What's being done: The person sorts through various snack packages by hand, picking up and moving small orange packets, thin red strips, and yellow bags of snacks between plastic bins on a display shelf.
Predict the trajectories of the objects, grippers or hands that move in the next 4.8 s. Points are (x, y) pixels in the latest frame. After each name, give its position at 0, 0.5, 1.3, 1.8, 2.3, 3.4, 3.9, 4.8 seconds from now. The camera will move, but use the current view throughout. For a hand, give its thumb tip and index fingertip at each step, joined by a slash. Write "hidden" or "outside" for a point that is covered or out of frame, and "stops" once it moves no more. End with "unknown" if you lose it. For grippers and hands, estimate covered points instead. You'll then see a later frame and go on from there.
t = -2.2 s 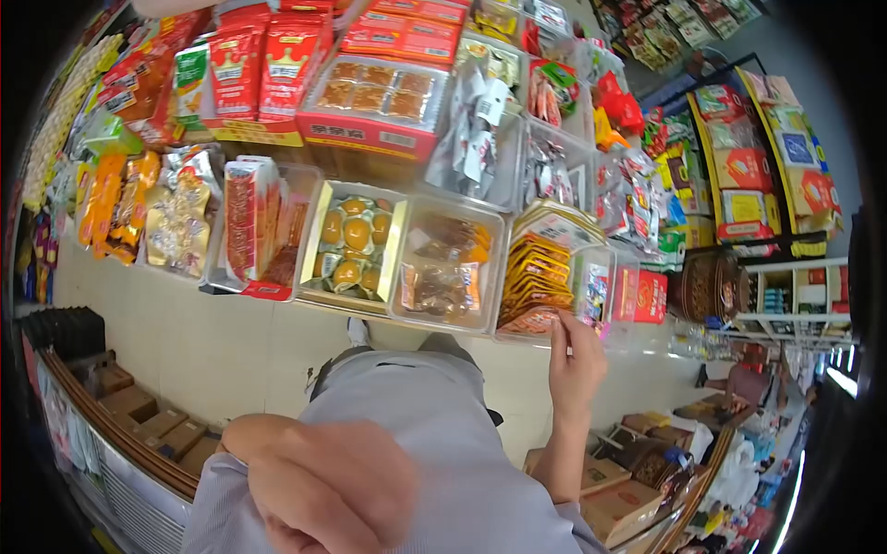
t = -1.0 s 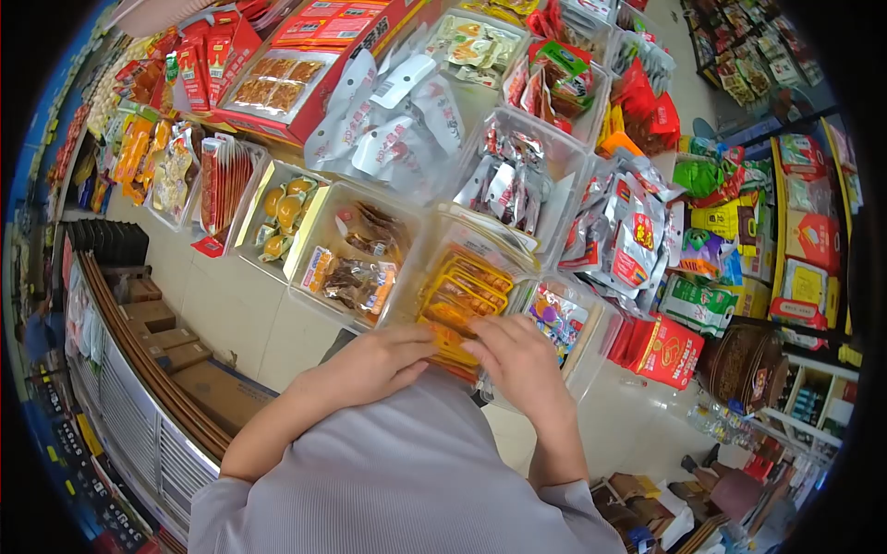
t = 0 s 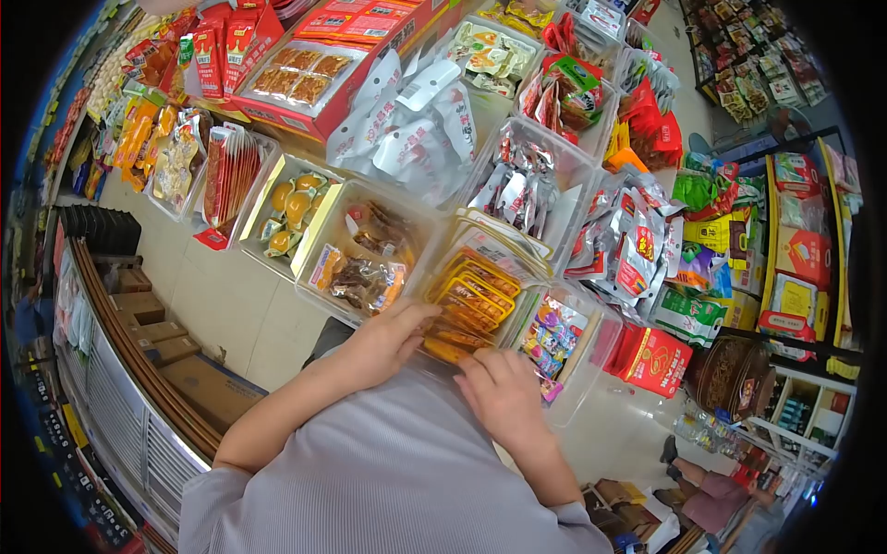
bunch of orange snack packets: (452, 341) (452, 345) (421, 333) (419, 303) (421, 290) hidden hidden (443, 344)
left hand: (421, 341)/(438, 311) (416, 341)/(432, 328) (372, 343)/(393, 319) (405, 333)/(400, 273) (416, 291)/(418, 245) (423, 327)/(434, 291) (414, 328)/(420, 281) (419, 332)/(485, 323)
right hand: (462, 381)/(465, 361) (463, 388)/(456, 365) (443, 320)/(420, 311) (458, 295)/(446, 279) (522, 375)/(527, 366) (507, 366)/(509, 355) (491, 361)/(496, 352) (491, 340)/(496, 311)

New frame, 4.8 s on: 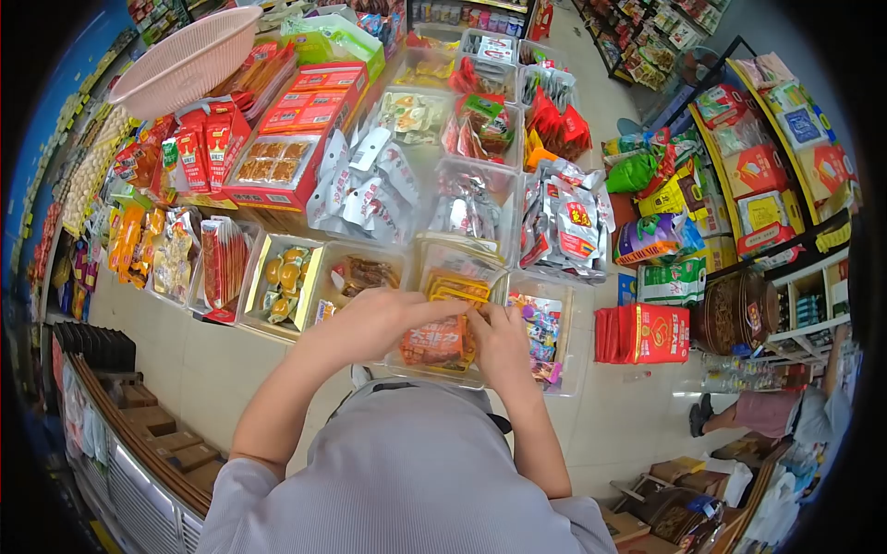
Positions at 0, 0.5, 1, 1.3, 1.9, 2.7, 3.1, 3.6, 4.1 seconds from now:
bunch of orange snack packets: (434, 339) (430, 346) (429, 351) (428, 355) (432, 355) (434, 362) (435, 359) (451, 344) (452, 359)
left hand: (410, 328)/(458, 304) (417, 330)/(448, 291) (418, 334)/(445, 307) (419, 344)/(436, 325) (417, 350)/(439, 337) (421, 364)/(432, 348) (427, 356)/(436, 336) (413, 354)/(415, 310) (429, 367)/(441, 355)
right hand: (476, 333)/(472, 308) (481, 334)/(472, 308) (454, 350)/(457, 333) (445, 352)/(447, 341) (451, 357)/(447, 349) (436, 380)/(442, 356) (438, 370)/(443, 351) (478, 346)/(480, 336) (488, 348)/(492, 326)

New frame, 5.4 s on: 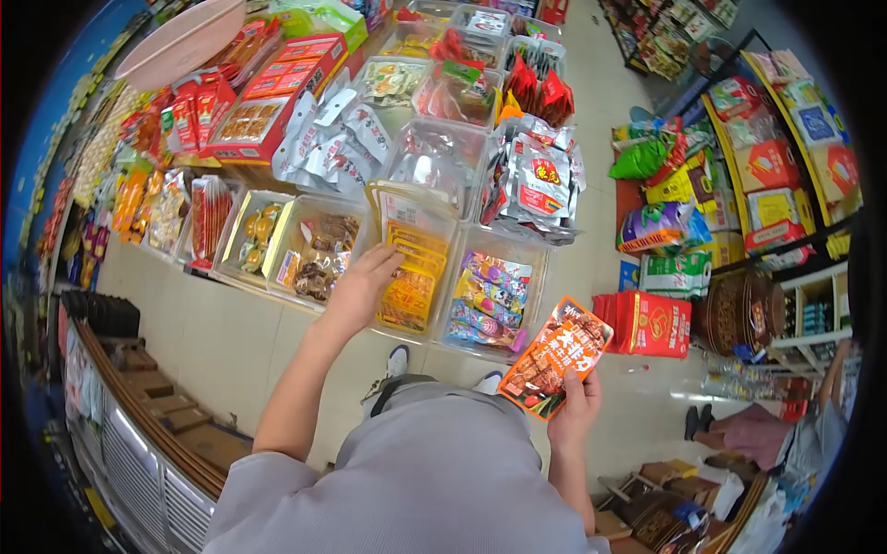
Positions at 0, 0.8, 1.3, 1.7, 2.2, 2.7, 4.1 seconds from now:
bunch of orange snack packets: (556, 359) (459, 325) (407, 302) (427, 342) (432, 337) (472, 284) (392, 299)
stack of yellow snack packets: (410, 280) (391, 278) (352, 264) (352, 264) (352, 264) (352, 264) (385, 248)
left hand: (386, 279)/(400, 254) (382, 280)/(381, 245) (385, 334)/(394, 329) (392, 381)/(397, 360) (394, 374)/(404, 354) (361, 292)/(364, 266) (379, 312)/(384, 279)
right hand: (573, 367)/(570, 353) (475, 347)/(473, 328) (428, 331)/(435, 304) (463, 345)/(466, 330) (467, 339)/(470, 326) (523, 299)/(529, 293) (431, 283)/(429, 261)

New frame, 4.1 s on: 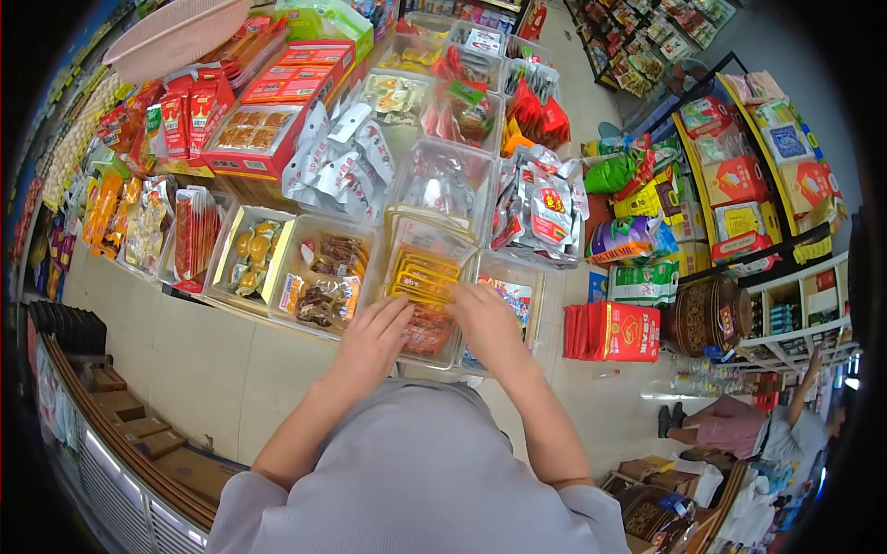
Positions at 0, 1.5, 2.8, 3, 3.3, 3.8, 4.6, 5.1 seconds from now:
bunch of orange snack packets: (427, 330) (414, 330) (414, 330) (414, 330) (414, 330) (414, 330) (421, 327) (408, 328)
stack of yellow snack packets: (425, 281) (397, 280) (392, 282) (399, 275) (405, 272) (417, 271) (424, 279) (424, 279)
left hand: (402, 340)/(410, 308) (391, 349)/(404, 317) (399, 348)/(404, 315) (404, 336)/(408, 302) (407, 328)/(410, 291) (412, 321)/(406, 276) (415, 330)/(403, 267) (385, 334)/(385, 288)
right hand: (455, 311)/(453, 289) (430, 306)/(429, 285) (422, 289)/(429, 290) (428, 287)/(430, 285) (434, 275)/(437, 273) (438, 270)/(442, 246) (429, 323)/(443, 279) (429, 334)/(433, 313)

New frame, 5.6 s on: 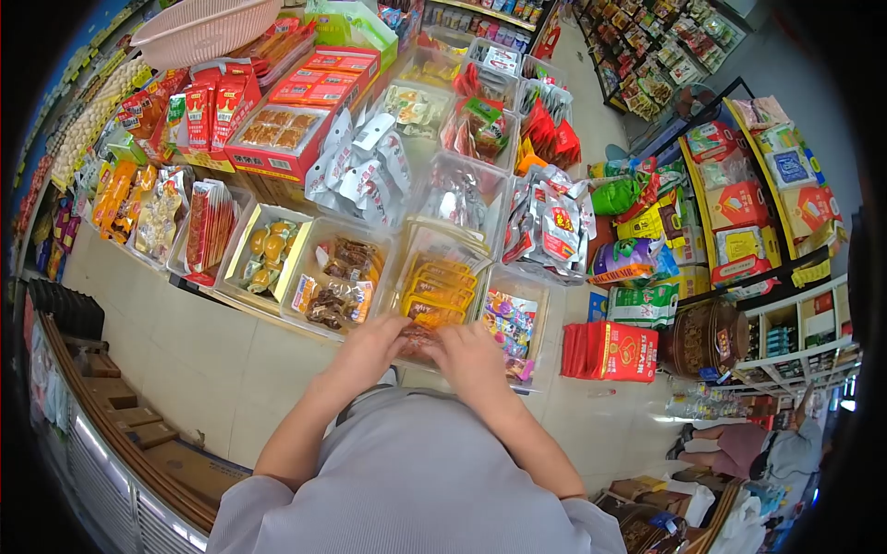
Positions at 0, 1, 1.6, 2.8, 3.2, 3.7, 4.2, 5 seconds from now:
bunch of orange snack packets: (419, 343) (440, 336) (488, 272) (419, 255) (406, 252) (435, 269) (435, 271) hidden
stack of yellow snack packets: (439, 291) (439, 291) (433, 317) (433, 322) (431, 329) (434, 327) (431, 332) (443, 312)
left hand: (404, 342)/(408, 321) (418, 347)/(420, 331) (421, 285)/(430, 256) (432, 305)/(429, 281) (430, 305)/(428, 283) (432, 308)/(429, 278) (430, 311)/(428, 280) (452, 333)/(454, 279)
right hand: (437, 350)/(439, 335) (452, 344)/(459, 310) (505, 295)/(509, 274) (447, 287)/(438, 255) (428, 271)/(416, 240) (457, 283)/(458, 258) (449, 295)/(445, 273) (507, 367)/(506, 351)

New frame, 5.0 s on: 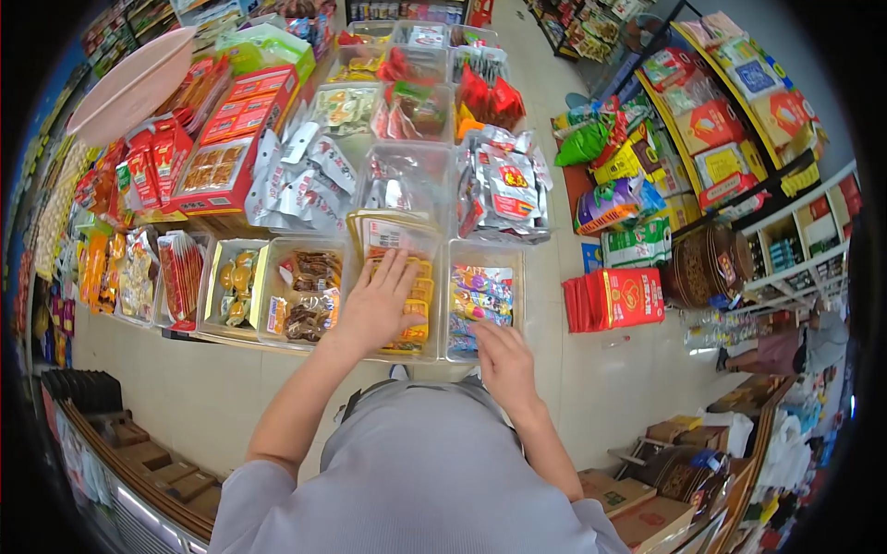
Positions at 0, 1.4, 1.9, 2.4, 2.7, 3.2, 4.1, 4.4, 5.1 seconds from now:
left hand: (422, 320)/(411, 265) (496, 330)/(475, 314) (472, 326)/(467, 320) (486, 333)/(462, 303) (506, 320)/(502, 281) (497, 314)/(496, 277) (473, 314)/(469, 308) (488, 321)/(481, 314) (522, 340)/(514, 332)
right hand: (483, 343)/(478, 327) (613, 335)/(609, 326) (623, 338)/(619, 332) (625, 350)/(621, 343) (622, 348)/(617, 341) (618, 352)/(613, 344) (607, 348)/(602, 341) (602, 351)/(597, 347) (595, 358)/(588, 352)

